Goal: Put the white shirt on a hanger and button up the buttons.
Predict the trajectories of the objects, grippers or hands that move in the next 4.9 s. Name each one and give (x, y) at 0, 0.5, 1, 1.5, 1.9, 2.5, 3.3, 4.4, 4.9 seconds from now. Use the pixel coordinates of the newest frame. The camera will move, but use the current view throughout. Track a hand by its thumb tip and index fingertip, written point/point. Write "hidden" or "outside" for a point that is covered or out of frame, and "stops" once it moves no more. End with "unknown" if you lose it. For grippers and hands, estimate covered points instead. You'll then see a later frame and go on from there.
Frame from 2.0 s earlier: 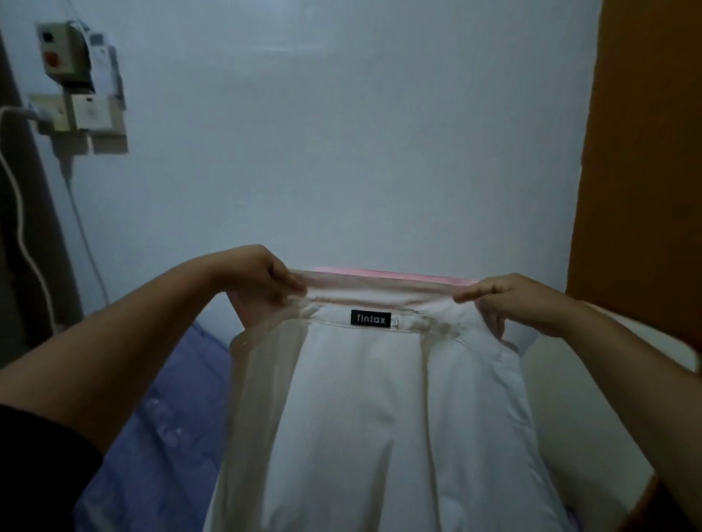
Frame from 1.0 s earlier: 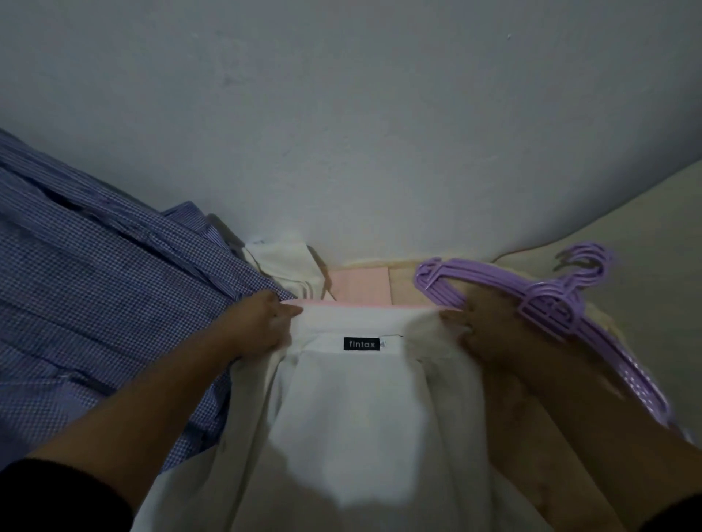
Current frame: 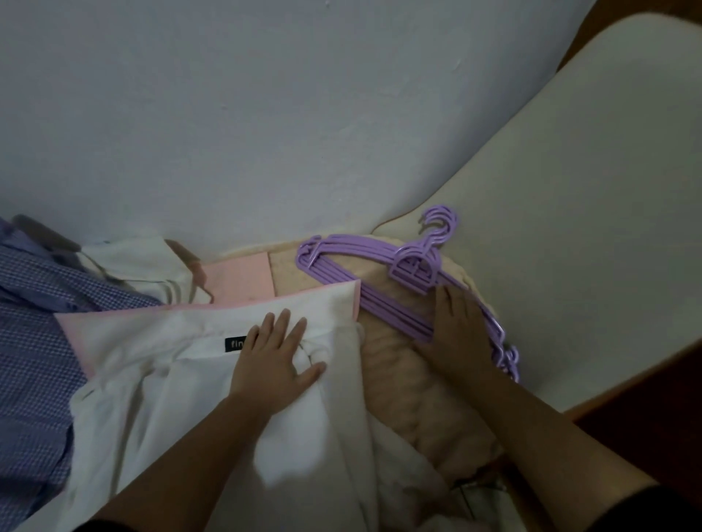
white shirt with pink collar: (236, 422) (245, 438) (250, 469) (237, 482) (208, 495) (207, 469) (237, 448) (231, 443) (228, 440)
purple plastic hanger: (411, 280) (419, 268) (336, 328) (287, 351) (256, 338) (234, 349) (236, 354) (222, 347) (209, 337)
left hand: (325, 361)/(302, 316) (303, 370)/(280, 314) (189, 403)/(146, 355) (138, 387)/(137, 351) (165, 367)/(156, 312) (192, 371)/(146, 324) (219, 408)/(207, 317) (211, 399)/(197, 316) (205, 386)/(177, 297)
right hand: (409, 341)/(437, 309) (414, 332)/(452, 283) (360, 385)/(377, 342) (306, 407)/(303, 320) (269, 405)/(278, 315) (254, 400)/(255, 314) (341, 320)/(343, 321) (350, 322)/(343, 294) (338, 331)/(323, 306)

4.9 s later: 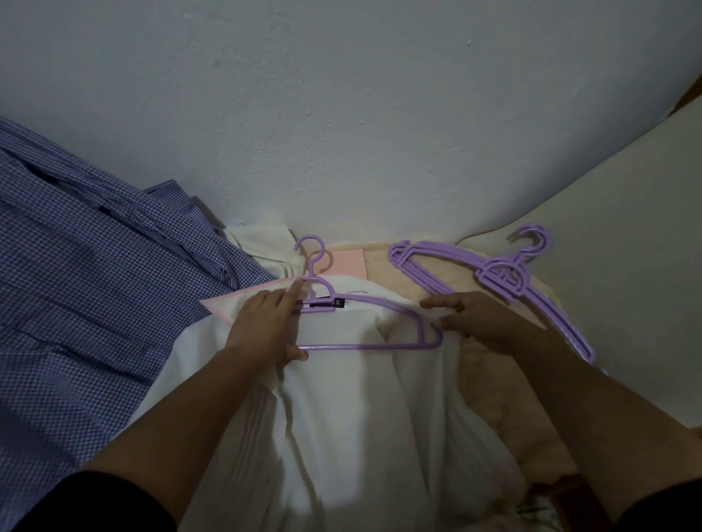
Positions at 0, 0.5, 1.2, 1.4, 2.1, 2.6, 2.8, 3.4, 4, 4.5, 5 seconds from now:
white shirt with pink collar: (329, 400) (329, 399) (311, 364) (308, 377) (300, 391) (301, 385) (299, 384) (302, 381) stops
purple plastic hanger: (314, 314) (328, 298) (326, 276) (322, 282) (316, 247) stops
left hand: (312, 353)/(299, 275) (330, 340)/(300, 251) (323, 307)/(307, 241) (323, 320)/(301, 251) (297, 316)/(300, 301) (309, 316)/(308, 294) (311, 319)/(310, 299) (321, 315)/(324, 294) (321, 316)/(321, 299) (321, 305)/(328, 300) (317, 308)/(324, 301)
right hand: (433, 324)/(420, 300) (353, 313)/(361, 274) (348, 309)/(351, 276) (354, 316)/(363, 275) (343, 318)/(340, 301) (333, 305)/(329, 302) (334, 304)/(329, 305) (327, 306)/(321, 300) stops

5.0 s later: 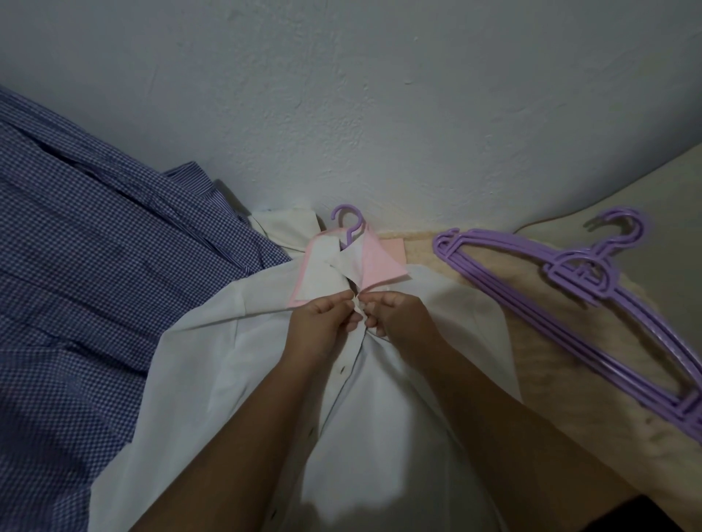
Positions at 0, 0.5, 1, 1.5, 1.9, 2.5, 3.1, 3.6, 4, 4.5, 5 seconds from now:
white shirt with pink collar: (335, 389) (336, 388) (335, 388) (336, 388) (335, 388) (333, 407) (333, 430) (336, 438) (341, 430) (342, 433) (341, 436)
left hand: (350, 306)/(357, 299) (350, 296)/(359, 303) (358, 315)/(355, 299) (358, 316)/(354, 297) (353, 310)/(353, 300) (345, 348)/(344, 334) (345, 358)/(341, 341) (358, 370)/(355, 362) (369, 386)/(368, 372) (370, 390)/(370, 371) (371, 398)/(369, 374)
right hand: (367, 306)/(357, 300) (356, 315)/(354, 298) (366, 306)/(357, 303) (362, 304)/(355, 310) (365, 306)/(364, 311) (382, 350)/(377, 341) (373, 367)/(374, 371) (372, 373)/(367, 369) (379, 380)/(369, 371) (381, 383)/(369, 372) (379, 377)/(374, 378)

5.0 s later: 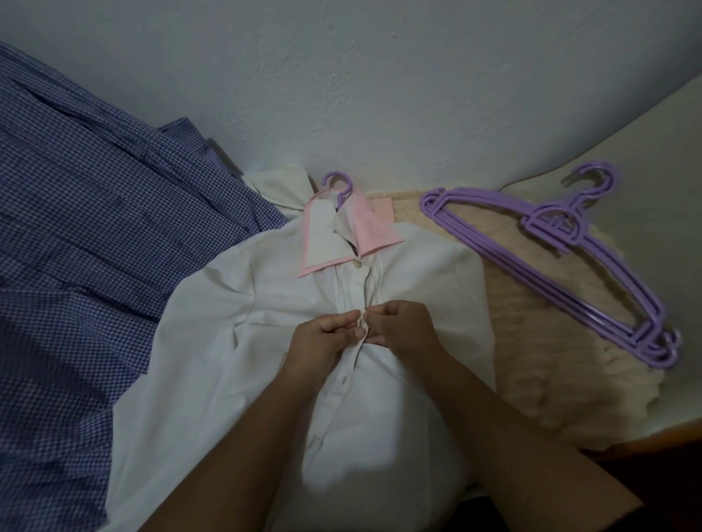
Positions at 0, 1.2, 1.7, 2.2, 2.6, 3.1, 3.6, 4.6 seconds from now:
left hand: (362, 338)/(359, 318) (349, 369)/(334, 369) (346, 368)/(336, 381) (346, 357)/(351, 347) (345, 366)/(358, 350) (354, 355)/(353, 348) (353, 354)/(354, 346) (341, 333)/(349, 333)
right hand: (368, 320)/(364, 320) (373, 351)/(381, 354) (364, 361)/(378, 373) (362, 352)/(358, 346) (364, 352)/(358, 348) (367, 343)/(357, 342) (361, 342)/(358, 337) (409, 337)/(392, 324)

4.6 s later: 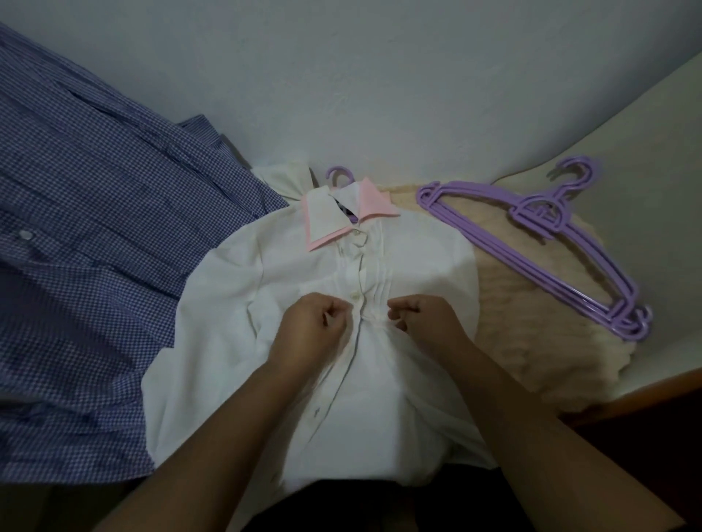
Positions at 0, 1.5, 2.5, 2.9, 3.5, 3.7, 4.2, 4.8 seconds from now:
white shirt with pink collar: (335, 346) (336, 352) (338, 349) (337, 350) (338, 347) (340, 346) (342, 327) (350, 317)
left hand: (344, 308)/(351, 309) (346, 378)/(348, 357) (360, 361)/(352, 338) (358, 353)/(354, 336) (353, 359)/(354, 332) (349, 350)/(350, 333) (345, 243)/(351, 235) (370, 265)/(377, 249)
right hand: (406, 314)/(391, 303) (362, 374)/(357, 369) (371, 355)/(367, 359) (367, 359)/(373, 359) (387, 343)/(388, 307) (385, 339)/(388, 305) (404, 249)/(407, 229) (404, 280)/(409, 252)

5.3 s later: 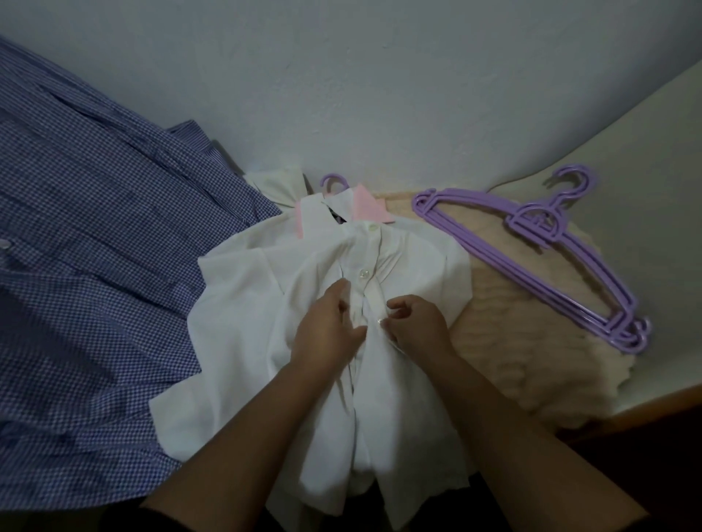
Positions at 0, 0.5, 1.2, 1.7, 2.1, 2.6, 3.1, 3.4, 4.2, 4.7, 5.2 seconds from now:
white shirt with pink collar: (340, 340) (336, 342) (331, 343) (334, 343) (333, 345) (334, 345) (336, 344) (334, 344) (328, 354) stops
left hand: (369, 325)/(355, 288) (353, 325)/(359, 325) (359, 319)/(367, 309) (365, 308)/(375, 309) (375, 325)/(374, 309) (376, 330)/(370, 307) (366, 296)/(376, 298) (362, 380)/(353, 330) (374, 393)/(371, 385) (363, 380)/(357, 383) (369, 390)/(374, 373)
right hand: (384, 320)/(387, 305) (379, 321)/(378, 319) (376, 316)/(368, 316) (380, 316)/(373, 313) (379, 308)/(373, 316) (383, 312)/(384, 304) (384, 295)/(369, 287) (394, 318)/(391, 294) (411, 390)/(406, 367) (387, 390)/(392, 398) (387, 385)/(380, 378)

